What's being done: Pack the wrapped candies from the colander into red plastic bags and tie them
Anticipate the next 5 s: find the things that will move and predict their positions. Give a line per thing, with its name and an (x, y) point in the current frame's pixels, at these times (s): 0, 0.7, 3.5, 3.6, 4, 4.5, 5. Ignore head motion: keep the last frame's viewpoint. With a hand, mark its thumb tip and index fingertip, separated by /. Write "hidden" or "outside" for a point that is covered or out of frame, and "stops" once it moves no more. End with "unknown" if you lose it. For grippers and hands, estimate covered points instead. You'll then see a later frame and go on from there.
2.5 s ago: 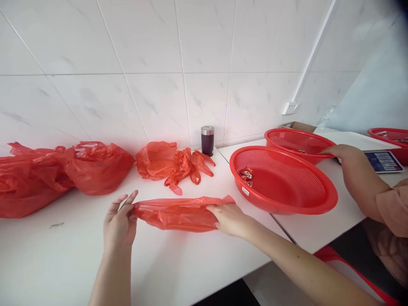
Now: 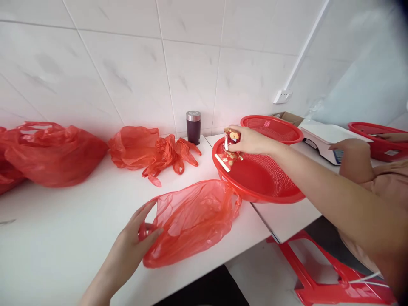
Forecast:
red plastic bag: (191, 221) (170, 217) (117, 200) (133, 190) (129, 193) (117, 212) (110, 238)
handful of wrapped candies: (231, 144) (179, 217) hidden hidden hidden hidden hidden
left hand: (162, 226)/(155, 199) (140, 223)/(128, 198) outside (1, 154)/(18, 147) outside/(19, 150) (100, 150)/(120, 137) (114, 151)/(120, 174)
right hand: (227, 151)/(220, 140) (187, 212)/(190, 201) (196, 158)/(187, 165) unknown

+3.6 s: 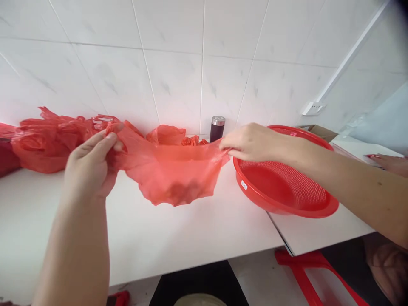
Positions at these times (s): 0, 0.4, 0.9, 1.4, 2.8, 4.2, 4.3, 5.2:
red plastic bag: (173, 173) (173, 174) (172, 182) (160, 202) (162, 211) (183, 189) (182, 188) (192, 191)
left hand: (113, 134)/(118, 131) (113, 119)/(117, 133) (170, 138)/(176, 132) (168, 141)/(168, 159) (158, 185)/(170, 180) (161, 187)/(165, 179) (160, 187)/(165, 181) (180, 183)/(181, 176)

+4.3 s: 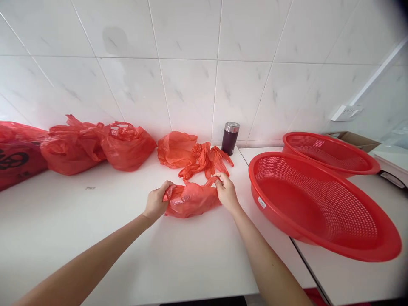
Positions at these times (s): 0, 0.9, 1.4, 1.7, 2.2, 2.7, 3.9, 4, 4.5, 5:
red plastic bag: (192, 200) (202, 203) (202, 207) (202, 221) (200, 222) (190, 198) (195, 203) (195, 204) (193, 208) (181, 204)
left hand: (169, 197)/(174, 190) (189, 194)/(191, 186) (188, 192)/(189, 191) (187, 200)/(187, 198) (180, 199)/(186, 196) (158, 204)/(163, 208) (185, 187)/(182, 200) (184, 188)/(181, 200) (169, 193)/(168, 206) (135, 199)/(133, 206)
right hand: (215, 179)/(212, 180) (213, 189)/(213, 182) (212, 184)/(208, 180) (204, 206)/(197, 189) (210, 193)/(219, 193) (222, 175)/(222, 177) (208, 190)/(207, 189) (209, 191)/(207, 190) (212, 180)/(216, 188) (216, 178)/(216, 188)

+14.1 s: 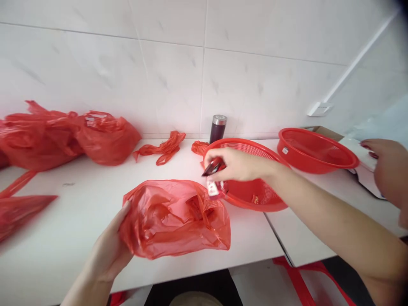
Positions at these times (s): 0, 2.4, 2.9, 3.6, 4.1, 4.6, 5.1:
red plastic bag: (175, 218) (143, 218) (149, 208) (163, 204) (157, 201) (147, 219) (157, 210)
handful of wrapped candies: (215, 177) (161, 215) hidden hidden hidden hidden hidden
right hand: (210, 181)/(209, 171) (210, 220)/(203, 225) (208, 137)/(197, 140) (161, 155)/(154, 149) (163, 167)/(153, 165) (161, 182)/(170, 192) (162, 194)/(175, 189)

